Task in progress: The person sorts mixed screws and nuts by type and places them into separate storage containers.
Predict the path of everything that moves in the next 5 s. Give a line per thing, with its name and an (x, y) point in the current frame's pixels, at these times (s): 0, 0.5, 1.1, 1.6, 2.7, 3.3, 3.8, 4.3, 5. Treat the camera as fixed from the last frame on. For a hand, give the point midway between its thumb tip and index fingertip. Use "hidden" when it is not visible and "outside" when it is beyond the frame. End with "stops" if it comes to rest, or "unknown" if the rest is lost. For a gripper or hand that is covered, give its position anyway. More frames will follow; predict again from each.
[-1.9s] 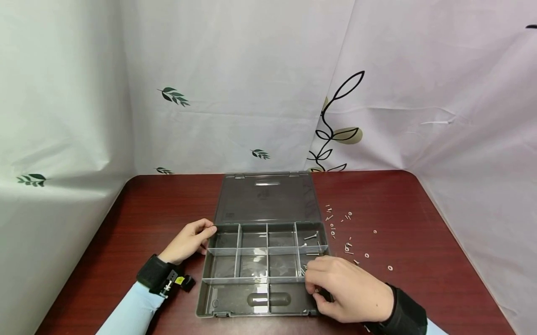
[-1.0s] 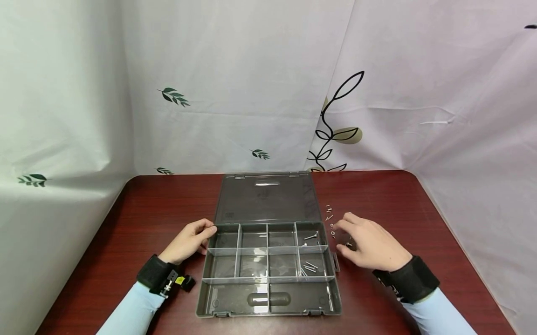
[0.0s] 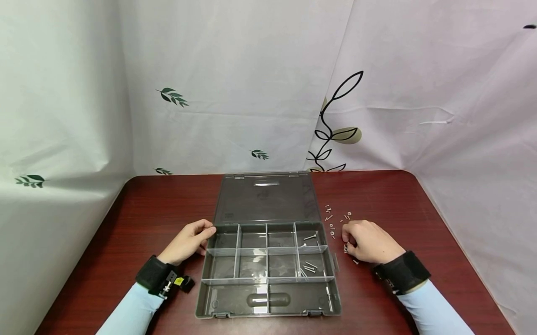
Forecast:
short silver screw: (347, 244) (346, 241) (329, 266) (322, 285) (301, 296) stops
short silver screw: (355, 262) (355, 262) (355, 262) (355, 262) (355, 262) (355, 262) (352, 260) (352, 262) (341, 262)
right hand: (353, 246) (355, 244) (338, 270) (330, 290) (342, 241) (354, 256) (357, 261) (360, 264) (353, 264)

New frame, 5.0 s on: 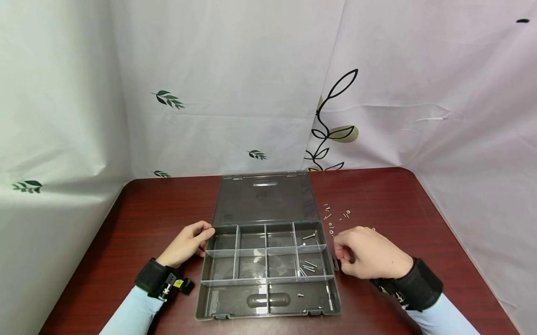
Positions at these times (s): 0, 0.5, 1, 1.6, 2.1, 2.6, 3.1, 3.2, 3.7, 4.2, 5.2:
short silver screw: (340, 261) (325, 277) (299, 301) stops
right hand: (351, 262) (330, 282) (319, 278) (325, 257) (333, 218) (333, 208) (336, 211) (338, 212) (337, 212) (342, 215) (337, 217)

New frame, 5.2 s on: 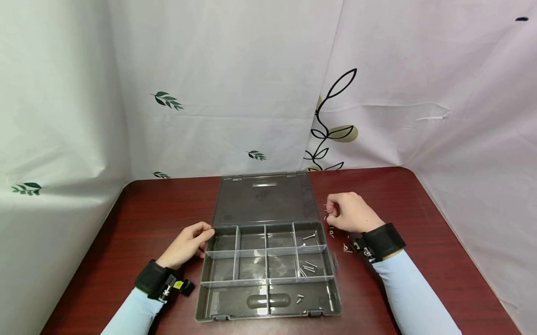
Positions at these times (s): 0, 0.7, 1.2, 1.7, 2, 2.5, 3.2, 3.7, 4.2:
short silver screw: (328, 215) (295, 267) (293, 302) stops
small silver nut: (348, 212) (348, 212) (348, 212) (348, 212) (348, 212) (348, 212) (349, 213) (349, 215) (324, 216)
right hand: (336, 217) (302, 269) (281, 279) (310, 232) (329, 214) (350, 206) (355, 215) (358, 218) (331, 218)

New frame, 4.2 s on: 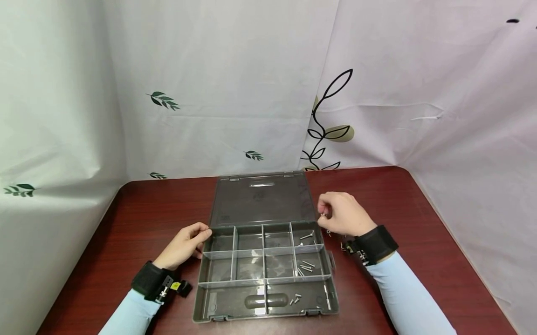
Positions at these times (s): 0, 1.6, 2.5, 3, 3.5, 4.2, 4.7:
small silver nut: (321, 216) (281, 252) stops
small silver nut: (328, 224) (328, 224) (328, 224) (324, 223) (324, 224) (315, 215) hidden
right hand: (328, 217) (310, 216) (334, 219) (329, 225) (331, 226) (321, 217) (285, 228)

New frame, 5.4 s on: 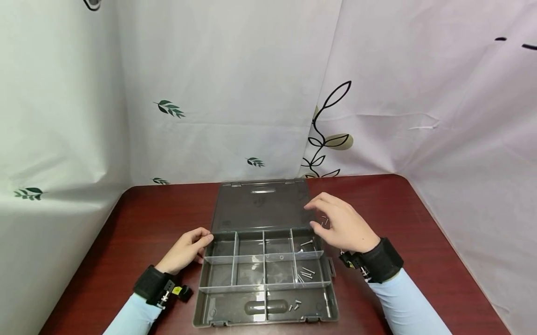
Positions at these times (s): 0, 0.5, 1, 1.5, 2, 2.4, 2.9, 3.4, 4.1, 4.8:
small silver nut: (328, 237) (328, 237) (327, 237) (324, 238) (323, 237) (323, 236) (306, 229) (277, 247) stops
right hand: (311, 218) (331, 218) (332, 239) (329, 239) (329, 239) (329, 236) (312, 231) (283, 238) (343, 228) (371, 242)

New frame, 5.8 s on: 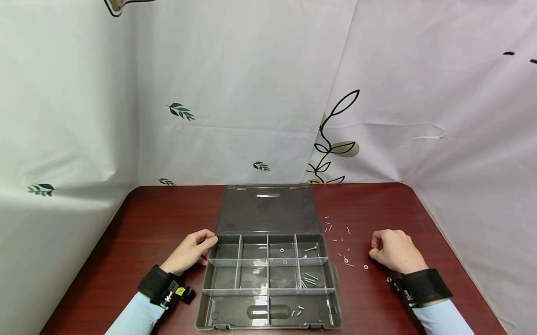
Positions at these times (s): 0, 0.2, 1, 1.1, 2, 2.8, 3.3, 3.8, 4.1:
tiny silver nut: (373, 248) (374, 248) (374, 248) (374, 248) (290, 240) (281, 255) stops
right hand: (381, 253) (382, 252) (380, 252) (380, 252) (296, 243) (312, 236) (352, 253) (377, 285) (373, 280)

